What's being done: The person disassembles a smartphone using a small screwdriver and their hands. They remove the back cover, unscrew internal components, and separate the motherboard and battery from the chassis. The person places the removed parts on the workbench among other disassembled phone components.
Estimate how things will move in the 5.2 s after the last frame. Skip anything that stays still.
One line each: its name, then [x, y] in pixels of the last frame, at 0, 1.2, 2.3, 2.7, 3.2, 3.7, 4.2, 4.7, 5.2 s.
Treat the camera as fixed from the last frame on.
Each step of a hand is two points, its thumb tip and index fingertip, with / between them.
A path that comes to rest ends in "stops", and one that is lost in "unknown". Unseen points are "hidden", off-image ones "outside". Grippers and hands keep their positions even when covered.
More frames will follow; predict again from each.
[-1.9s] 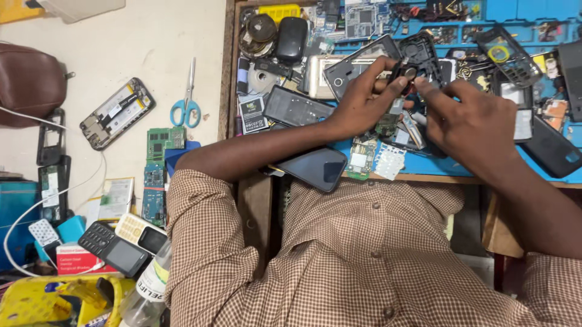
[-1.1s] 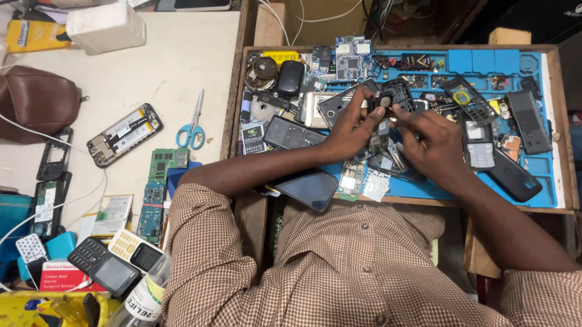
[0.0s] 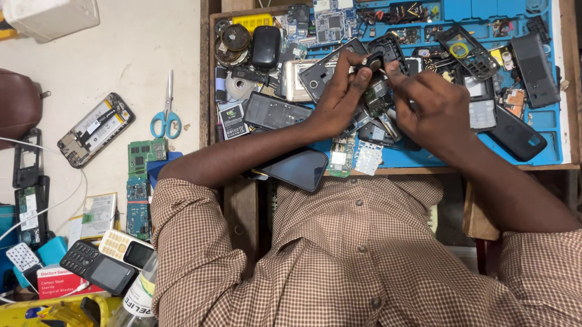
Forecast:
green phone motherboard with black speaker housing: [376, 88] [380, 91] [380, 89] [379, 93] [378, 95] [369, 79] [367, 81] stops
small thin metal screwdriver: hidden [392, 75] [396, 74] [392, 77] [390, 72] [370, 104] [372, 101] [379, 98] [385, 91]
left hand: [366, 73]/[365, 67] [364, 70]/[369, 69] [366, 62]/[374, 63] [365, 63]/[376, 62] [364, 60]/[382, 57] [362, 54]/[375, 45] [362, 55]/[374, 47] [359, 52]/[371, 48] [361, 53]/[369, 46]
right hand: [398, 90]/[389, 73] [399, 83]/[397, 72] [399, 85]/[398, 71] [398, 86]/[400, 73] [400, 85]/[400, 69] [367, 124]/[369, 98] [368, 119]/[374, 97] [376, 118]/[379, 92] [380, 107]/[390, 87]

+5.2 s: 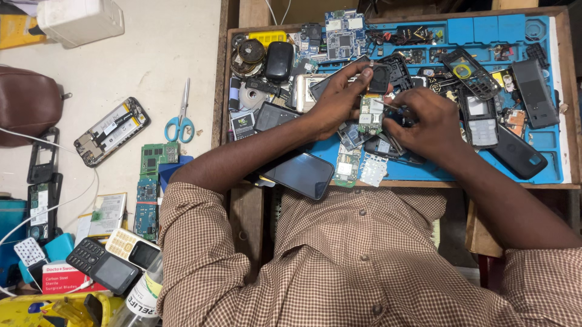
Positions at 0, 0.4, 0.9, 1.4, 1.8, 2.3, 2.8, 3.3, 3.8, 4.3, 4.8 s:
green phone motherboard with black speaker housing: [374, 101] [374, 99] [376, 97] [379, 104] [379, 106] [380, 106] [380, 105] [381, 108] [378, 113] stops
small thin metal screwdriver: [389, 106] [405, 100] [407, 84] [403, 84] [395, 87] [399, 85] [399, 85] [399, 87] [397, 92] stops
left hand: [367, 70]/[375, 64] [375, 80]/[380, 63] [372, 98]/[388, 60] [376, 98]/[392, 63] [379, 99]/[393, 68] [379, 99]/[394, 68] [378, 101]/[393, 66] [377, 103]/[395, 70] [376, 107]/[398, 79] stops
right hand: [384, 121]/[395, 103] [404, 107]/[411, 98] [408, 94]/[413, 91] [408, 95]/[410, 83] [404, 99]/[405, 89] [406, 97]/[408, 88] [410, 96]/[409, 89] [409, 98]/[408, 91] [409, 99]/[411, 97] [412, 102]/[415, 102] [413, 101]/[416, 98]

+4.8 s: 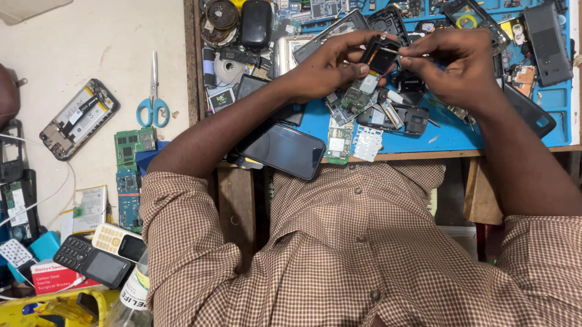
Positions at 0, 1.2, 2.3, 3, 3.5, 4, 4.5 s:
left hand: [366, 72]/[392, 35] [366, 71]/[387, 33] [366, 70]/[382, 28] [368, 66]/[388, 25] [367, 68]/[385, 28] stops

